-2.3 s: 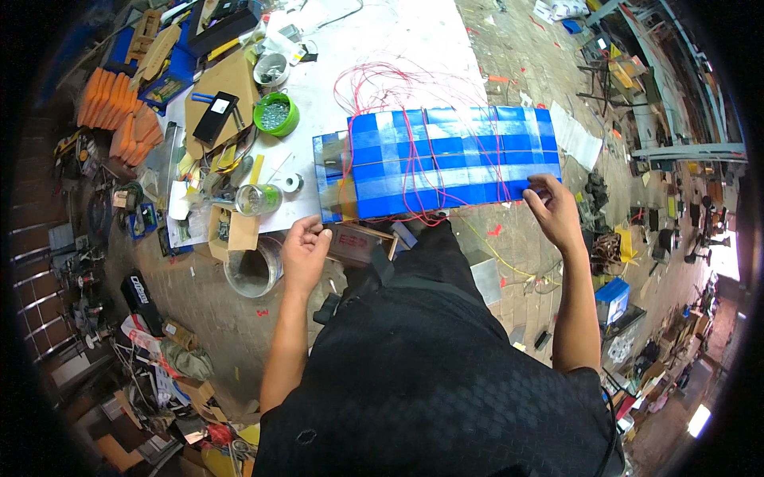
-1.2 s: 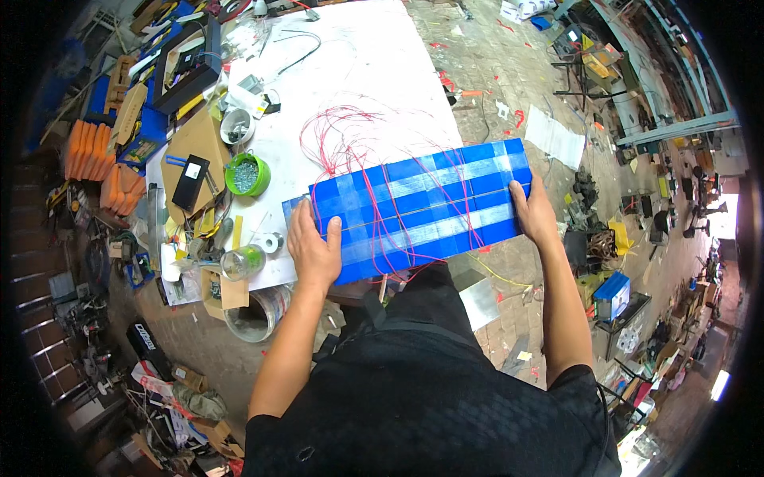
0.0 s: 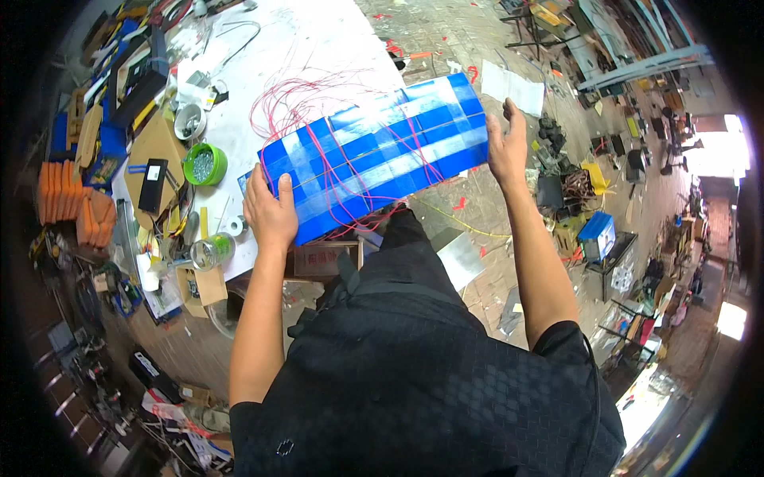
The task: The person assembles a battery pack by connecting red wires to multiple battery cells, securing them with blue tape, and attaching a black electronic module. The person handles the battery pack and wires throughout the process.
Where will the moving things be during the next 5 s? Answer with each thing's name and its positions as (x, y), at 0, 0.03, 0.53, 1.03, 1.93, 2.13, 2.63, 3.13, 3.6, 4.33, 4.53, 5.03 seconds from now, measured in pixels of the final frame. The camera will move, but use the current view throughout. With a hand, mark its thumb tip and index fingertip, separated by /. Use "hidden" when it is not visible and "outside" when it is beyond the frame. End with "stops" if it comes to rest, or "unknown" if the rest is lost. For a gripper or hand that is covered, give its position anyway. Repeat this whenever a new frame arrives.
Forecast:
bundle of red wires: (292, 113) (292, 113) (292, 113) (292, 113) (302, 117) (316, 110) (261, 49) (308, 63) (449, 114) (410, 247) (377, 243) (388, 214)
left hand: (288, 177)/(258, 165) (286, 177)/(256, 166) (421, 177)/(433, 152) (355, 213)/(352, 181) (299, 106)/(289, 131) (330, 91)/(332, 101) (263, 26)/(254, 5) (302, 84)/(343, 46) (404, 223)/(422, 208) (379, 289)/(394, 283) (354, 287)/(363, 272) (254, 219)/(237, 219)
right hand: (493, 119)/(510, 104) (501, 121)/(515, 108) (451, 194)/(444, 189) (488, 190)/(483, 182) (492, 95)/(489, 82) (516, 109)/(513, 98) (459, 75)/(458, 65) (284, 86)/(293, 66) outside (451, 289)/(454, 264) (461, 303)/(454, 288) (515, 155)/(505, 159)

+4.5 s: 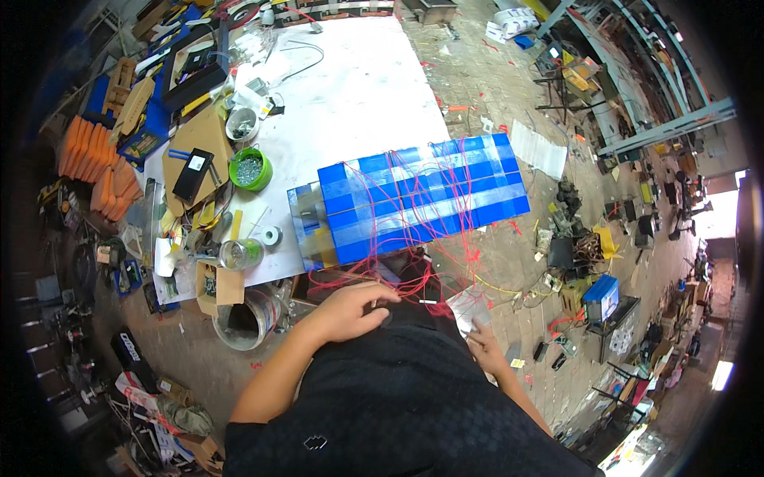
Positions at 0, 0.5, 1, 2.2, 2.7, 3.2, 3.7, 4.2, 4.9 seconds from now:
blue battery pack: (415, 200) (415, 200) (415, 200) (410, 203) (411, 201) (408, 178) (415, 188) (408, 190) (415, 218)
bundle of red wires: (406, 277) (417, 183) stops
left hand: (386, 311)/(396, 299) (294, 234)/(274, 230) (291, 214)/(291, 217) (335, 241)/(324, 259) (330, 234)/(318, 254) (333, 219)/(324, 243) (318, 222)/(312, 247) (332, 219)/(324, 238) (326, 226)/(317, 246)
right hand: (471, 345)/(466, 330) (537, 212)/(527, 216) (518, 172)/(507, 171) (533, 196)/(533, 188) (537, 190)/(536, 183) (527, 153)/(526, 148) (510, 160)/(501, 170) (486, 160)/(481, 173) (502, 207)/(494, 220)

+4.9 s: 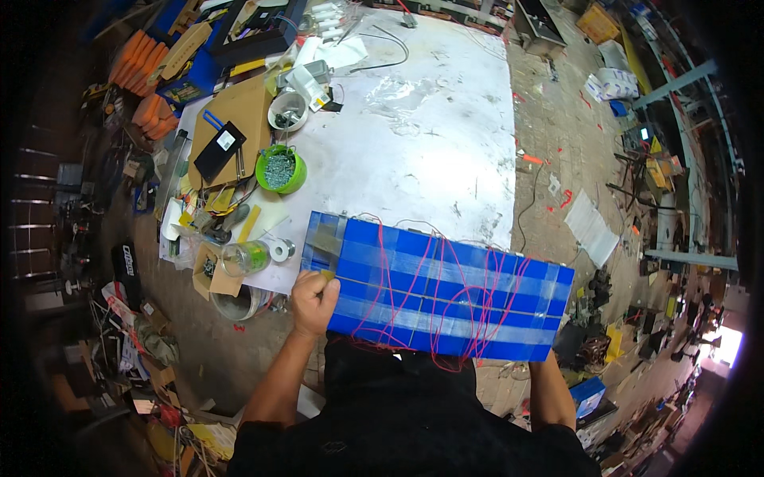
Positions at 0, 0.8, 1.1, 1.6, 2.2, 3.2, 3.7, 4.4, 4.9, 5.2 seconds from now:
blue battery pack: (439, 290) (448, 243) (454, 239) (449, 228) (449, 223) (454, 190) (452, 176) stops
bundle of red wires: (442, 316) (442, 316) (442, 316) (442, 316) (442, 316) (442, 316) (442, 316) (437, 302) (382, 137) outside
left hand: (337, 280)/(321, 296) (347, 179)/(346, 203) (354, 163)/(355, 177) (357, 143)/(355, 154) (368, 131)/(366, 144) (371, 107)/(366, 122) (332, 78)/(316, 72) (418, 318)/(425, 298) outside unknown
right hand: (533, 301)/(519, 306) (556, 282)/(536, 286) (569, 280)/(545, 278) (571, 278)/(545, 271) (569, 266)/(549, 273) (573, 233)/(553, 259) (547, 287)/(539, 283) (412, 355)/(407, 330) unknown

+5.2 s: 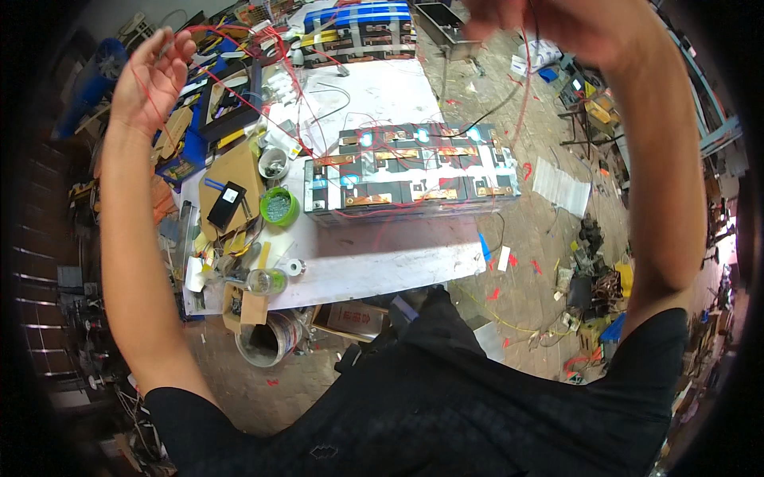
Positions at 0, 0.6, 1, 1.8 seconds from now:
bundle of red wires: (257, 66) (191, 121) (243, 218) (403, 138)
left hand: (159, 37)/(175, 32) (140, 95)/(140, 107) (175, 220)/(178, 225) (385, 132)/(380, 141)
right hand: outside outside (362, 90)/(366, 91) (486, 231)/(490, 230)

